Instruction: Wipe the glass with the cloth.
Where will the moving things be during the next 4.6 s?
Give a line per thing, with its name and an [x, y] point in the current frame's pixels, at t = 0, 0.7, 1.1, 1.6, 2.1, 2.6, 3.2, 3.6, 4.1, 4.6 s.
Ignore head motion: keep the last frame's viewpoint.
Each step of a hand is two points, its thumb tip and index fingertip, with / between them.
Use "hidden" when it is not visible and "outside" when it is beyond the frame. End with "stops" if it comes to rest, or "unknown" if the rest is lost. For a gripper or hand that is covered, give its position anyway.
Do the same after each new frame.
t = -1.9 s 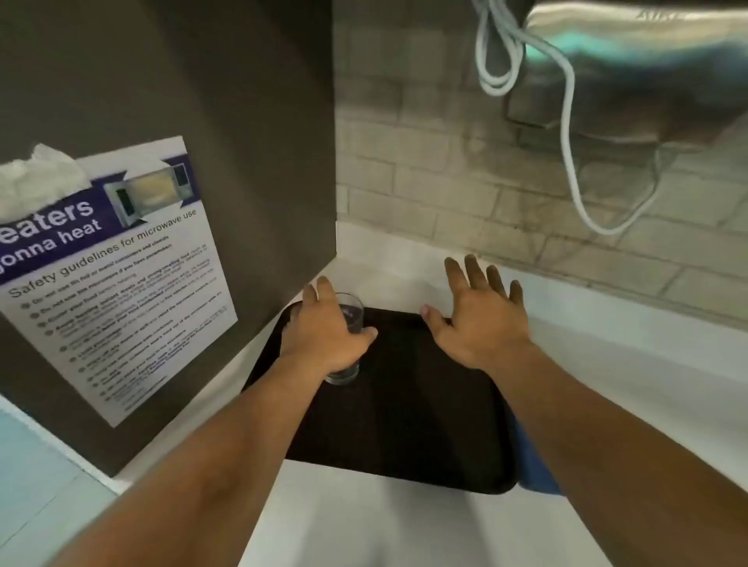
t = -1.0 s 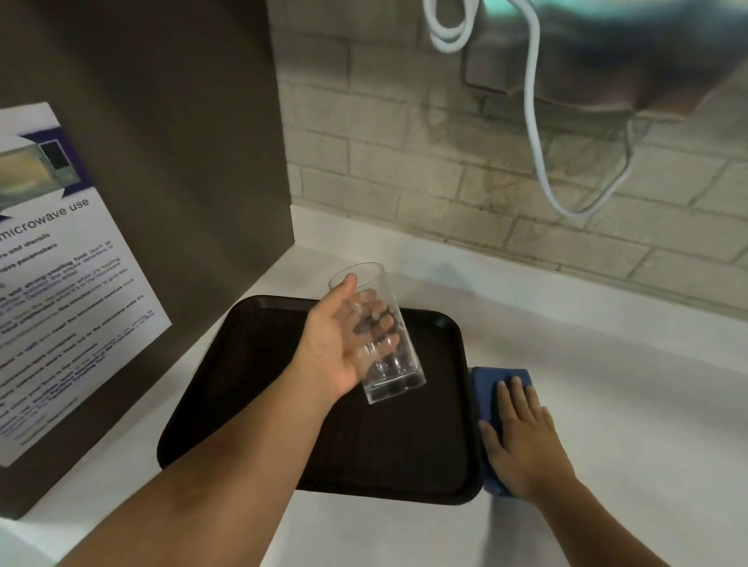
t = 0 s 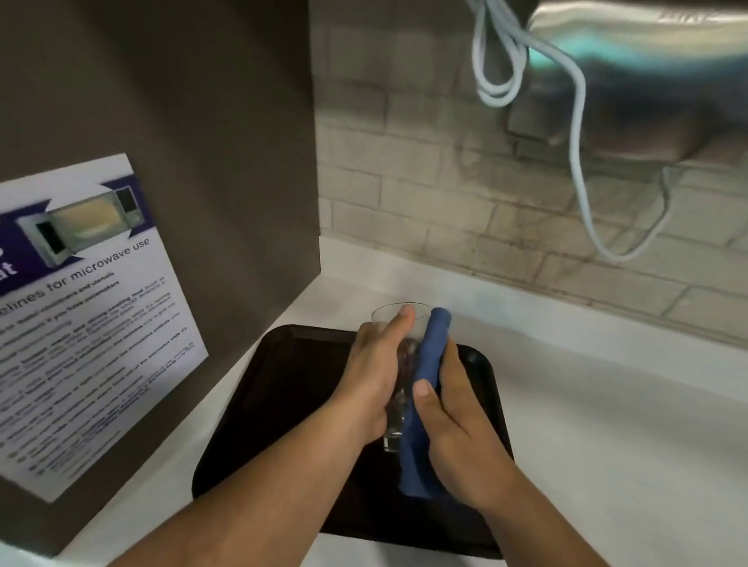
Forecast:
clear drinking glass: [402, 376] [401, 375] [391, 364] [388, 359] [391, 362] [392, 351] [399, 341] [394, 337] [394, 334] [390, 333]
blue cloth: [423, 403] [416, 360] [399, 342] [393, 351] [402, 356] [409, 360] [398, 371] [417, 397] [416, 385] [406, 387]
left hand: [409, 306]/[406, 328] [409, 304]/[413, 320] [400, 299]/[401, 316] [395, 294]/[400, 314] [400, 294]/[399, 313] [397, 283]/[405, 308] [403, 282]/[386, 315] [378, 275]/[396, 316] [376, 270]/[399, 312] [371, 268]/[393, 309]
right hand: [415, 374]/[432, 323] [428, 305]/[406, 316] [401, 317]/[404, 300] [407, 306]/[399, 303] [409, 306]/[392, 311] [419, 308]/[403, 312] [418, 333]/[407, 340] [425, 333]/[405, 363] [423, 330]/[402, 345] [417, 334]/[399, 352]

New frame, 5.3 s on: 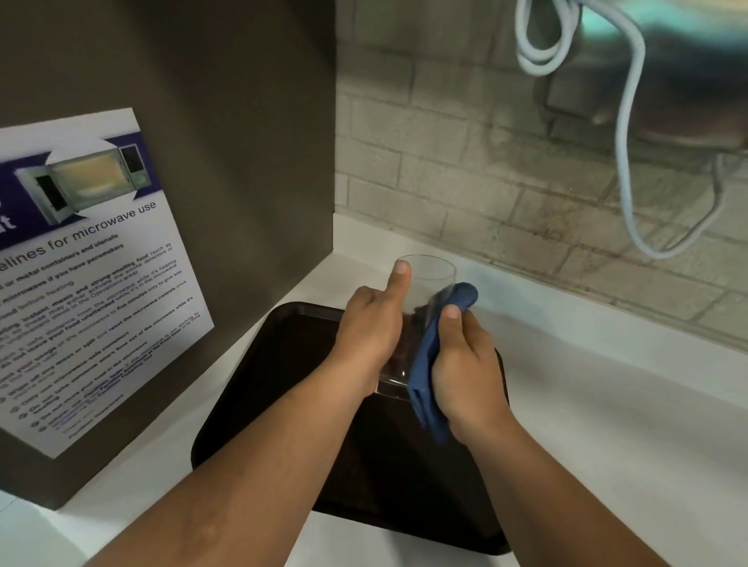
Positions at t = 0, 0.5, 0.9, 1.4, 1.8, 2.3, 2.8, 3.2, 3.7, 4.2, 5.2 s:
blue cloth: [427, 359] [422, 378] [435, 338] [435, 339] [432, 327] [439, 327] [441, 338] [429, 331] [420, 324] [423, 324] [425, 329]
left hand: [403, 255]/[395, 291] [399, 250]/[408, 296] [395, 252]/[427, 298] [391, 251]/[425, 299] [403, 257]/[431, 296] [397, 255]/[432, 301] [394, 254]/[435, 304] [417, 250]/[422, 294] [409, 256]/[425, 300] [413, 258]/[435, 300] [418, 255]/[415, 290]
right hand: [454, 306]/[426, 322] [435, 317]/[413, 340] [451, 276]/[424, 294] [452, 274]/[424, 298] [462, 262]/[434, 278] [461, 261]/[432, 281] [455, 270]/[431, 290] [459, 264]/[423, 288] [435, 279]/[429, 287] [444, 269]/[440, 267] [456, 256]/[424, 279]

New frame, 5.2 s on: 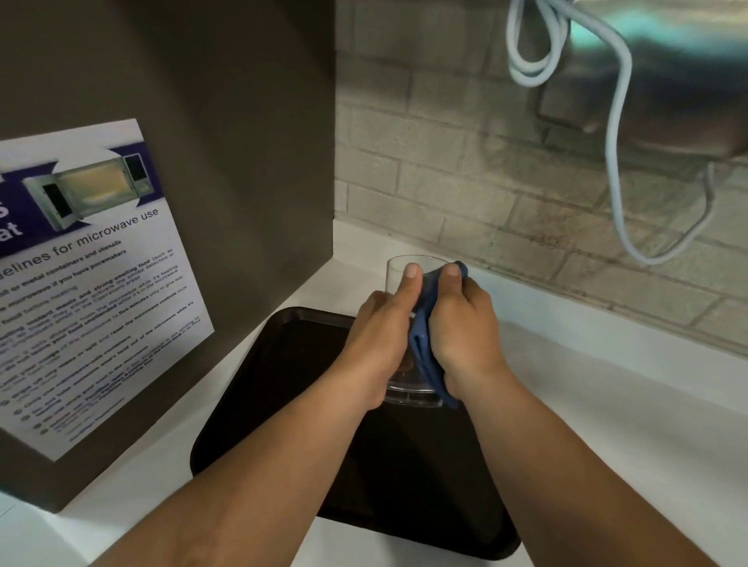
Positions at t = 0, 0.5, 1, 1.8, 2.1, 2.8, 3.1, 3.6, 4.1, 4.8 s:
clear drinking glass: [413, 331] [408, 319] [409, 319] [408, 305] [414, 324] [407, 315] [400, 306] [412, 330] [405, 334] [410, 321]
blue cloth: [422, 333] [413, 337] [443, 350] [404, 352] [437, 321] [408, 327] [412, 344] [422, 317] [412, 302] [428, 311]
left hand: [415, 260]/[412, 295] [400, 266]/[421, 308] [388, 252]/[422, 307] [382, 245]/[410, 296] [382, 255]/[430, 299] [411, 249]/[425, 293] [386, 240]/[414, 295] [398, 247]/[428, 300] [393, 253]/[419, 300] [374, 244]/[423, 288]
right hand: [451, 262]/[421, 284] [420, 293]/[416, 296] [446, 313]/[423, 315] [413, 315]/[406, 321] [459, 257]/[421, 286] [424, 290]/[421, 292] [423, 292]/[403, 303] [449, 258]/[418, 279] [423, 269]/[437, 246] [445, 250]/[405, 280]

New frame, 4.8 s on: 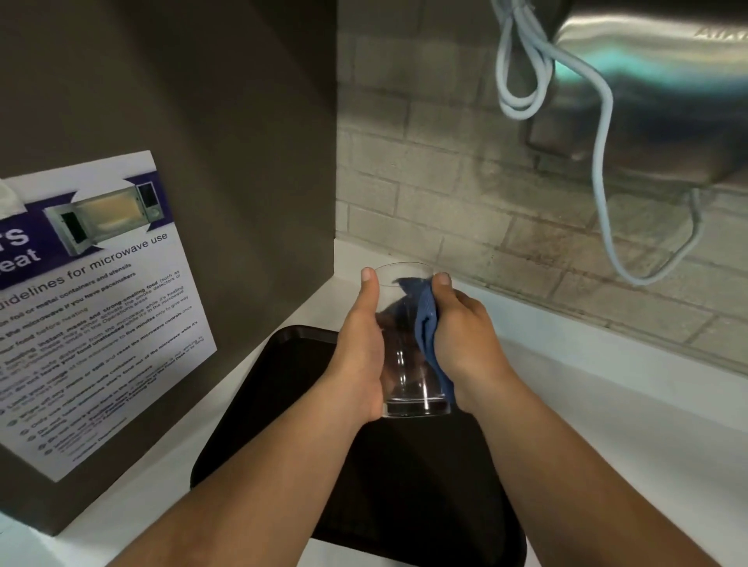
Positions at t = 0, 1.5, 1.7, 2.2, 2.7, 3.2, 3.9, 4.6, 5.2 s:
clear drinking glass: [409, 340] [407, 328] [410, 340] [416, 331] [414, 326] [415, 326] [402, 317] [411, 316] [406, 321]
blue cloth: [427, 331] [423, 324] [418, 332] [447, 337] [443, 323] [445, 332] [411, 351] [447, 333] [435, 333]
left hand: [374, 266]/[422, 308] [398, 268]/[428, 304] [398, 275]/[406, 308] [393, 272]/[427, 315] [389, 268]/[425, 304] [401, 260]/[428, 311] [385, 264]/[411, 309] [389, 249]/[425, 303] [381, 259]/[429, 304]
right hand: [443, 272]/[404, 300] [444, 265]/[420, 286] [448, 280]/[430, 288] [457, 279]/[430, 309] [458, 258]/[430, 289] [458, 276]/[427, 309] [417, 323]/[407, 325] [447, 275]/[425, 307] [447, 281]/[406, 310]

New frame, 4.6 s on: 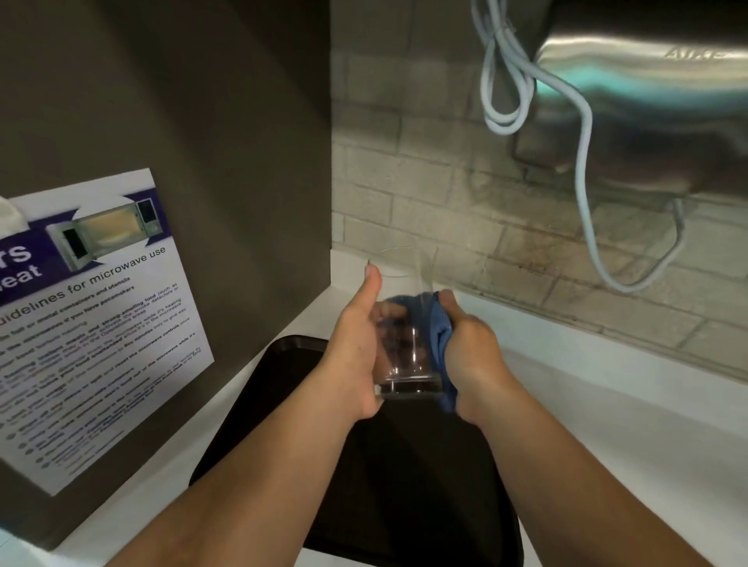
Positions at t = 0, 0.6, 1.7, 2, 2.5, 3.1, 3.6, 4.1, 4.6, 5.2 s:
clear drinking glass: [404, 325] [400, 330] [396, 328] [398, 326] [405, 336] [405, 334] [401, 336] [397, 342] [393, 328] [403, 328]
blue cloth: [439, 341] [427, 341] [416, 333] [423, 333] [409, 321] [421, 317] [410, 324] [426, 304] [420, 310] [429, 328]
left hand: [382, 260]/[418, 312] [374, 270]/[422, 313] [370, 272]/[406, 315] [364, 266]/[412, 309] [391, 270]/[415, 303] [382, 268]/[418, 305] [393, 266]/[405, 301] [389, 277]/[416, 317] [378, 265]/[404, 308] [385, 261]/[415, 309]
right hand: [438, 285]/[418, 316] [438, 290]/[399, 319] [398, 326]/[401, 317] [436, 282]/[401, 319] [427, 282]/[420, 283] [444, 267]/[406, 284] [427, 289]/[418, 288] [410, 297]/[426, 276] [405, 302]/[407, 296] [438, 276]/[410, 305]

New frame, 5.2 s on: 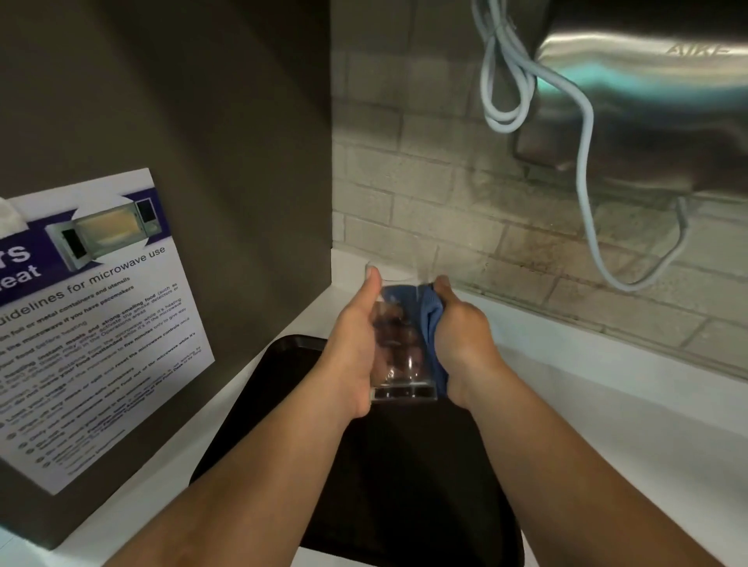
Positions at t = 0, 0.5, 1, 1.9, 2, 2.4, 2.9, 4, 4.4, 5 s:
blue cloth: [429, 327] [430, 314] [428, 301] [413, 320] [414, 321] [428, 333] [426, 317] [423, 341] [412, 309] [420, 308]
left hand: [384, 260]/[415, 309] [378, 263]/[421, 302] [384, 260]/[403, 296] [363, 269]/[399, 319] [361, 269]/[401, 316] [390, 263]/[416, 310] [382, 265]/[416, 302] [384, 268]/[414, 317] [381, 270]/[425, 313] [383, 266]/[409, 299]
right hand: [437, 275]/[409, 305] [448, 257]/[407, 295] [423, 289]/[411, 306] [437, 280]/[410, 311] [436, 280]/[413, 307] [438, 288]/[413, 321] [440, 268]/[404, 295] [438, 293]/[411, 329] [431, 271]/[409, 284] [440, 273]/[426, 284]

